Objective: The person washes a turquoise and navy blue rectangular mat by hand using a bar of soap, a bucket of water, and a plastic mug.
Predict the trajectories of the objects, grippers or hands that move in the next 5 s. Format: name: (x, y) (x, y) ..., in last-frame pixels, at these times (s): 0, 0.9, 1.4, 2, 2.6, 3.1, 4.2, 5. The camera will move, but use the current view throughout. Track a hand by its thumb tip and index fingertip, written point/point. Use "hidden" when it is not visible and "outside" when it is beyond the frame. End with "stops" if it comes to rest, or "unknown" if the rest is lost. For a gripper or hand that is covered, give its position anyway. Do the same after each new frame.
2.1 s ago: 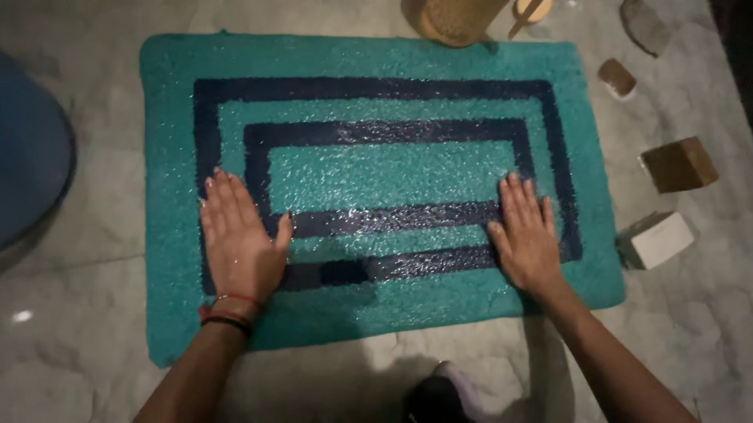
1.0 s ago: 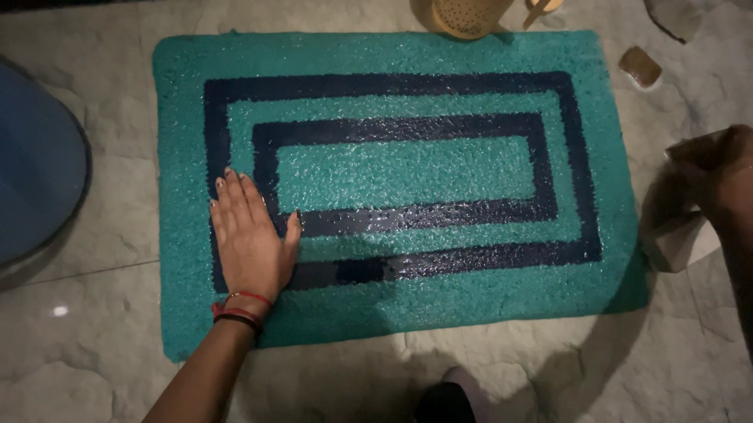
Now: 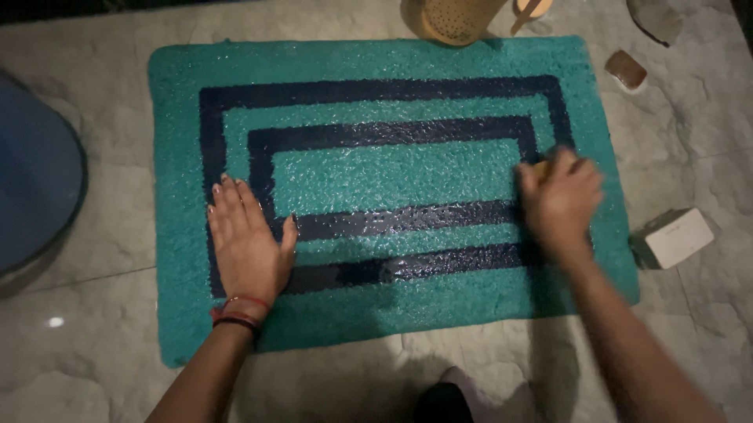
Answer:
yellow-brown soap bar: (546, 174) (479, 183) (344, 205) (420, 155) (311, 163) (289, 209) (171, 293) (147, 291)
left hand: (288, 219)/(235, 181) (285, 218)/(234, 182) (277, 219)/(235, 183) (270, 219)/(235, 185) (254, 220)/(240, 188) (208, 217)/(224, 192) (81, 255)/(139, 214) (75, 260)/(141, 223)
right hand: (519, 170)/(557, 153) (452, 187)/(484, 159) (328, 223)/(338, 188) (403, 158)/(435, 136) (302, 185)/(306, 161) (286, 228)/(274, 185) (190, 331)/(144, 299) (158, 321)/(143, 282)

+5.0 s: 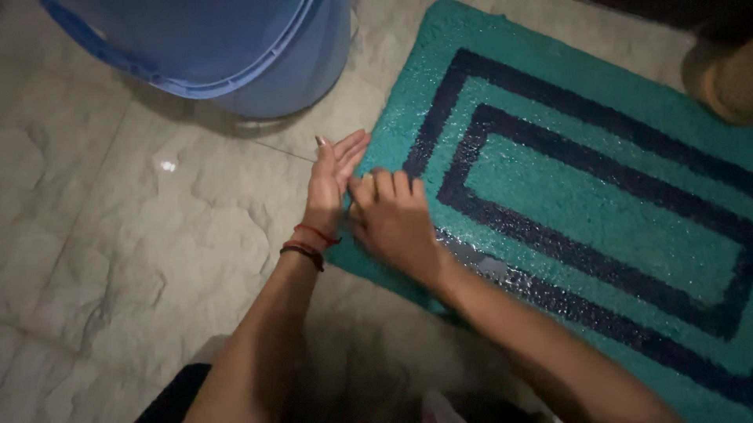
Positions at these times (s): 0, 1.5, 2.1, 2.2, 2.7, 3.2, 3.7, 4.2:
yellow-brown soap bar: (369, 192) (514, 257) (609, 273) (608, 272) (555, 295) (677, 338) (634, 327) (701, 360)
left hand: (318, 139)/(360, 134) (472, 240)/(486, 191) (503, 253)/(521, 205) (510, 257)/(532, 209) (534, 261)/(577, 238) (546, 266)/(588, 239) (562, 270)/(600, 235) (589, 284)/(628, 248)
right hand: (349, 218)/(359, 182) (487, 276)/(491, 238) (571, 274)/(598, 254) (569, 272)/(597, 253) (522, 310)/(538, 277) (634, 329)/(665, 314) (597, 329)/(622, 306) (654, 355)/(693, 336)

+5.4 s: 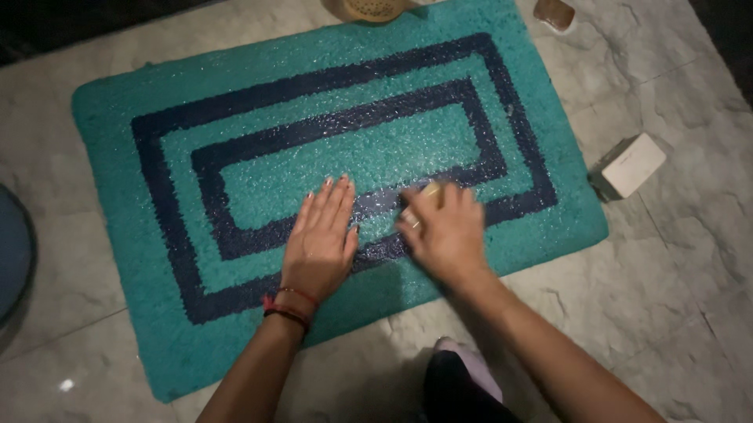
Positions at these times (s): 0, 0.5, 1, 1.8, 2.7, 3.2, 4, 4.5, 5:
yellow-brown soap bar: (424, 203) (496, 158) (371, 200) (359, 162) (401, 107) (400, 116) (400, 132) (306, 194) (297, 154)
turquoise and navy rectangular mat: (347, 172) (347, 172) (347, 172) (347, 172) (347, 172) (348, 184) (363, 203) (357, 214) (357, 214)
left hand: (354, 230)/(349, 183) (353, 227)/(352, 183) (315, 217)/(316, 170) (251, 204)/(210, 167) (244, 202)/(211, 167) (142, 183)/(102, 155) (152, 250)/(120, 227) (177, 248)/(108, 235) (233, 244)/(173, 209)
right hand: (399, 226)/(405, 193) (470, 166)/(494, 128) (353, 227)/(342, 187) (339, 182)/(346, 137) (378, 124)/(393, 94) (377, 134)/(388, 103) (378, 150)/(386, 120) (289, 220)/(295, 188) (277, 183)/(276, 138)

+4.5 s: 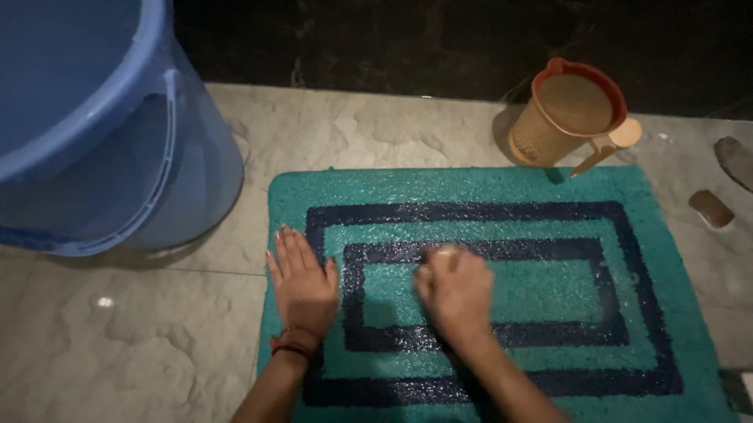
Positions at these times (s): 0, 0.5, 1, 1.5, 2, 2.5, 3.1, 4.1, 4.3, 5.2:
yellow-brown soap bar: (441, 262) (449, 228) (491, 212) (393, 231) (460, 194) (365, 177) (276, 216) (255, 213) (256, 254) (331, 232)
left hand: (328, 260)/(292, 230) (370, 276)/(345, 231) (381, 285)/(364, 237) (344, 254)/(312, 217) (321, 241)/(274, 211) (309, 246)/(283, 214) (232, 241)/(239, 222) (204, 258)/(225, 234) (204, 261)/(227, 235) (292, 275)/(267, 239)
right hand: (418, 276)/(435, 254) (422, 244)/(438, 209) (470, 214)/(497, 191) (377, 254)/(378, 212) (436, 207)/(467, 168) (347, 190)/(372, 148) (266, 239)/(259, 200) (247, 240)/(240, 215) (250, 278)/(241, 255) (314, 257)/(322, 225)

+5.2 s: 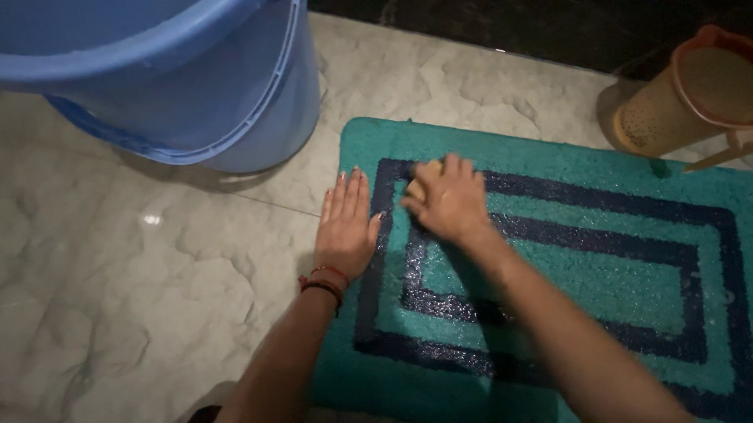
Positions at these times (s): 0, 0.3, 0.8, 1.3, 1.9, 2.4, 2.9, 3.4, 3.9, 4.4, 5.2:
yellow-brown soap bar: (425, 181) (457, 173) (471, 207) (631, 206) (538, 253) (561, 305) (709, 306) (595, 287) (710, 236) (667, 188) outside
left hand: (378, 216)/(362, 175) (383, 219)/(366, 175) (403, 219)/(380, 174) (459, 239)/(439, 190) (476, 227)/(495, 187) (495, 222)/(501, 177) (525, 240)/(536, 190) (527, 248)/(559, 212) (540, 216)/(540, 164) (543, 202)/(530, 148) (544, 202)/(538, 151)
right hand: (403, 203)/(417, 172) (435, 187)/(449, 165) (447, 226)/(458, 203) (596, 206)/(624, 193) (506, 267)/(525, 247) (528, 309)/(547, 290) (666, 291)/(719, 291) (560, 299)/(573, 268) (676, 234)/(734, 207) (634, 193)/(675, 172) outside

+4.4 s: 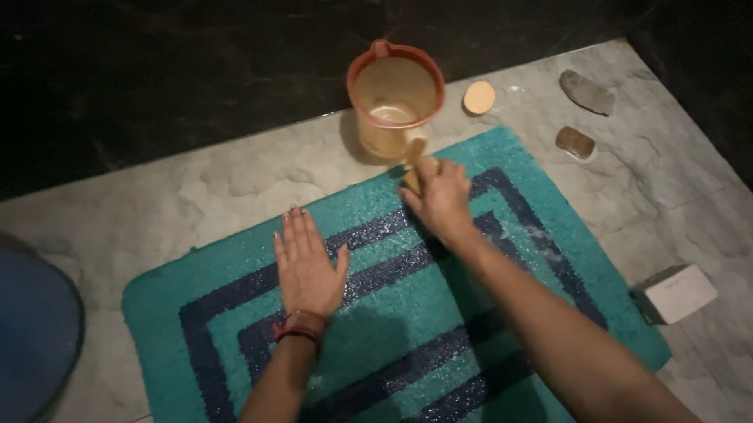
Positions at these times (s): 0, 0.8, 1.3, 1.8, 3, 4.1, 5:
yellow-brown soap bar: (420, 176) (508, 138) (539, 179) (588, 238) (650, 323) (546, 392) outside
left hand: (343, 246)/(301, 210) (345, 245)/(310, 208) (351, 256)/(329, 215) (381, 279)/(370, 234) (455, 340)/(463, 289) (404, 398)/(427, 349) (304, 411)/(325, 362)
right hand: (404, 192)/(417, 162) (488, 150)/(504, 125) (516, 195)/(524, 176) (560, 249)/(573, 229) (615, 321)/(641, 304) outside/(513, 386) outside

